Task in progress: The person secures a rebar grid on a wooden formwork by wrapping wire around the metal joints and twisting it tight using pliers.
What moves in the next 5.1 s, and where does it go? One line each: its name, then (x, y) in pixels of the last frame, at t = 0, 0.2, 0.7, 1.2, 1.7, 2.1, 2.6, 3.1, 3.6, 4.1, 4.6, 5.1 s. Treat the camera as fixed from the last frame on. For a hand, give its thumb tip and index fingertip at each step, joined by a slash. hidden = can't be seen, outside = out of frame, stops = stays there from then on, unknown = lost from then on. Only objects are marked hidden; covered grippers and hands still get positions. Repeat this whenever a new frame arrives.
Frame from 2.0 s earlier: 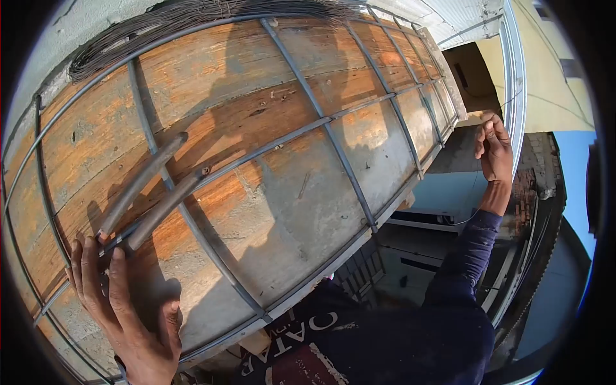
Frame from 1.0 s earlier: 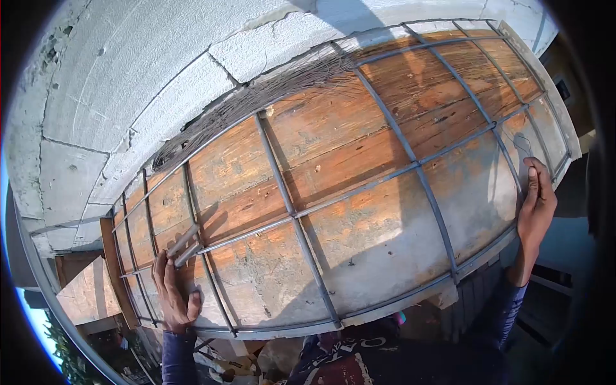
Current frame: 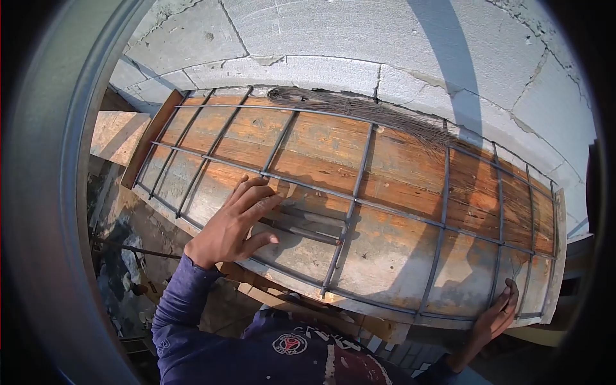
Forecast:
bundle of dark tie wire: (361, 108) (361, 108) (347, 105) (301, 81) (154, 158) (160, 149) (166, 172) stops
thin folded length of tie wire: hidden hidden hidden hidden hidden hidden (493, 272) (433, 318) (415, 335) (400, 320) (424, 307) (419, 293)
left hand: (269, 223)/(283, 190) (310, 160)/(319, 127) (331, 115)/(327, 99) (284, 93)/(280, 84) (159, 177)/(155, 176) (183, 168)/(173, 160) (410, 300)/(437, 284) (399, 316)/(421, 309) (354, 321)/(374, 311) (305, 293)/(317, 281) (404, 308)/(414, 304) (400, 284)/(406, 273)
right hand: (509, 290)/(509, 282) (509, 289)/(509, 280) (508, 290)/(509, 283) (508, 287)/(507, 282) (512, 289)/(507, 280) (510, 292)/(507, 281) (501, 290)/(501, 277) (452, 327)/(453, 316) (440, 347)/(438, 338) (456, 356)/(458, 346) (423, 323)/(437, 304) (428, 301)/(435, 298)

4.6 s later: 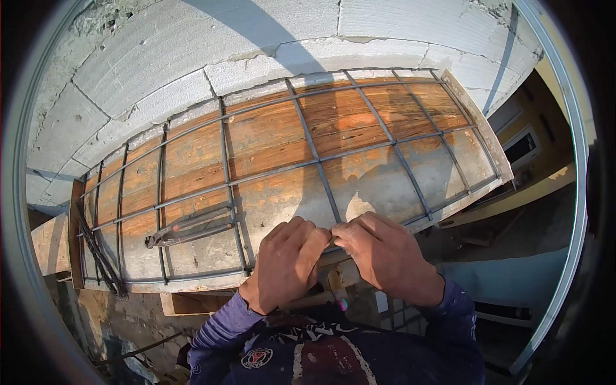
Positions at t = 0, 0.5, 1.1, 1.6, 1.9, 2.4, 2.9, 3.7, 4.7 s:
thin folded length of tie wire: (331, 234) (313, 225) (310, 234) (318, 229) (309, 232) (331, 230) (384, 104) hidden hidden
left hand: (317, 247)/(318, 237) (288, 227)/(292, 215) (274, 223)/(291, 224) (274, 225)/(296, 221) (293, 235)/(284, 213) (309, 226)/(295, 206) (245, 110)/(249, 96) (183, 132)/(185, 125) (181, 133)/(186, 123)
right hand: (342, 248)/(337, 224) (329, 227)/(329, 220) (324, 238)/(321, 230) (330, 233)/(326, 227) (327, 236)/(322, 226) (361, 232)/(355, 227) (392, 105)/(396, 102) (375, 88)/(378, 86) (369, 87)/(369, 82)

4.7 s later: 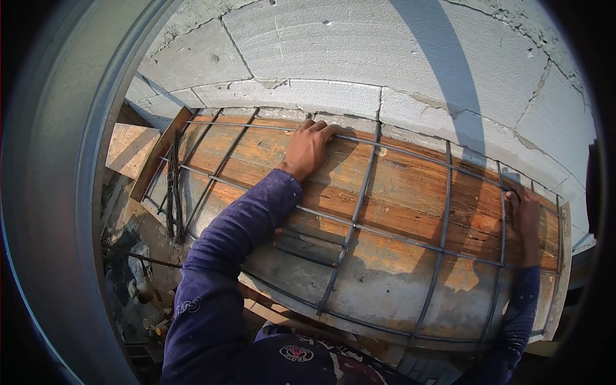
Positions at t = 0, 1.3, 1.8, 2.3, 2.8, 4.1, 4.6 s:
thin folded length of tie wire: hidden hidden hidden hidden (469, 236) (470, 176) (460, 175)
left hand: (326, 136)/(335, 128) (327, 136)/(333, 129) (326, 138)/(334, 129) (326, 138)/(335, 131) (454, 235)/(465, 228) (442, 160)/(447, 157) (442, 158)/(446, 156)
right hand: (510, 194)/(512, 188) (510, 193)/(512, 188) (509, 196)/(513, 193) (512, 192)/(515, 190) (484, 251)/(486, 238) (486, 199)/(487, 204) (474, 189)/(475, 192)

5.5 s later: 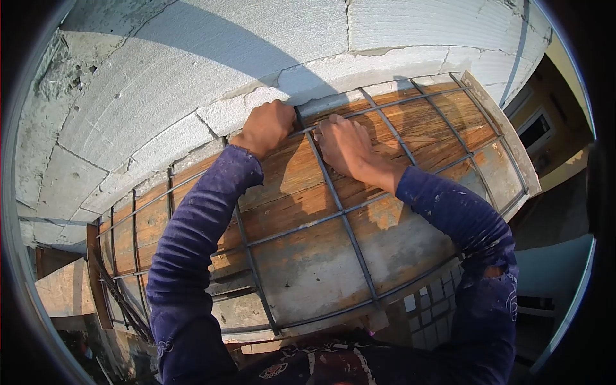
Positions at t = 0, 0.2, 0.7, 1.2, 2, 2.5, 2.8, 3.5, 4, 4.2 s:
thin folded length of tie wire: (308, 130) (306, 129) (304, 132) (304, 131) (307, 129) (309, 126) (308, 126) (305, 125) (309, 124) (385, 85)
left hand: (287, 124)/(289, 123) (288, 124)/(286, 124) (279, 128)/(283, 126) (283, 129)/(287, 125) (290, 126)/(293, 122) (290, 126)/(295, 119) (288, 133)/(296, 119) (297, 128)/(295, 115) stops
right hand: (326, 136)/(328, 133) (324, 136)/(324, 127) (327, 132)/(326, 130) (326, 140)/(322, 131) (325, 137)/(325, 133) (323, 133)/(323, 122) (323, 133)/(321, 126) (318, 130)/(316, 126) (317, 125)/(311, 122) (316, 120)/(312, 115)

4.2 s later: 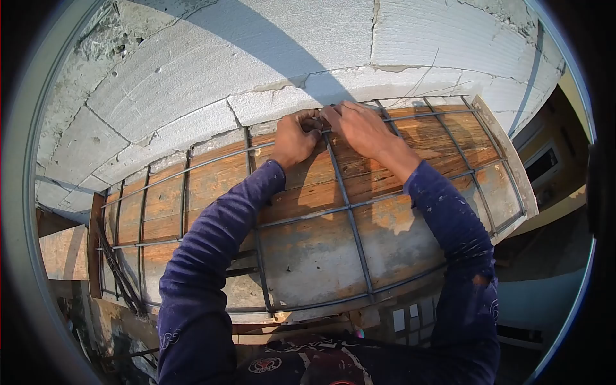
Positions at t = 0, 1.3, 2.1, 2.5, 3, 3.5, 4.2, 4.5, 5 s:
long-handled metal pliers: (234, 265) (234, 265) (144, 258) (373, 135) (352, 102) (343, 106) (343, 118) (359, 126) (333, 117)
thin folded length of tie wire: (399, 99) (379, 72) (357, 71) (358, 70) (349, 73) (328, 101) (328, 113) (350, 61) (294, 64)
right hand: (335, 122)/(331, 118) (334, 121)/(332, 118) (180, 251)/(166, 240) (382, 133)/(374, 123) (355, 105)/(355, 92) (345, 93)/(347, 86) (356, 106)/(353, 96) (349, 119)/(376, 125) (338, 111)/(344, 100)

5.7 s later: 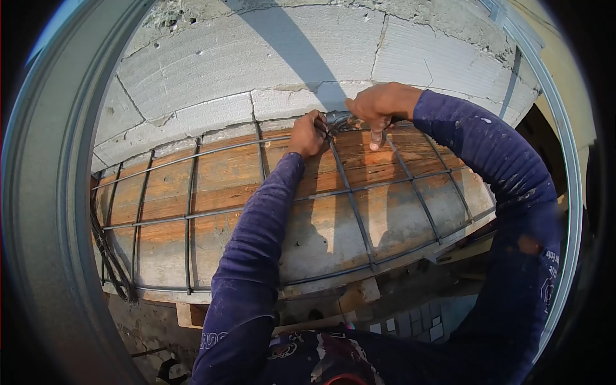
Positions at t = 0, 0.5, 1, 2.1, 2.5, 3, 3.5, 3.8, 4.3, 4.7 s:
long-handled metal pliers: (358, 121) (346, 116) (356, 116) (346, 97) (381, 123) (431, 158) (436, 161) stops
thin folded length of tie wire: (327, 120) (326, 126) (324, 127) (314, 110) (327, 118) (336, 125) (345, 133) (359, 137) (374, 150) (365, 162)
left hand: (319, 131)/(323, 121) (321, 132)/(323, 123) (321, 132)/(324, 123) (308, 109)/(305, 102) (320, 126)/(324, 118) (302, 165)/(306, 157) (332, 146)/(330, 141) (360, 126)/(356, 120) (368, 142)/(375, 136) (346, 145)/(357, 143)
right hand: (363, 129)/(365, 113) (353, 110)/(351, 96) (365, 125)/(368, 104) (342, 101)/(379, 104) (381, 136)/(398, 130) (407, 153)/(414, 147) (353, 137)/(351, 140) (365, 131)/(359, 134) (378, 151)/(370, 148) (378, 181)/(366, 185)

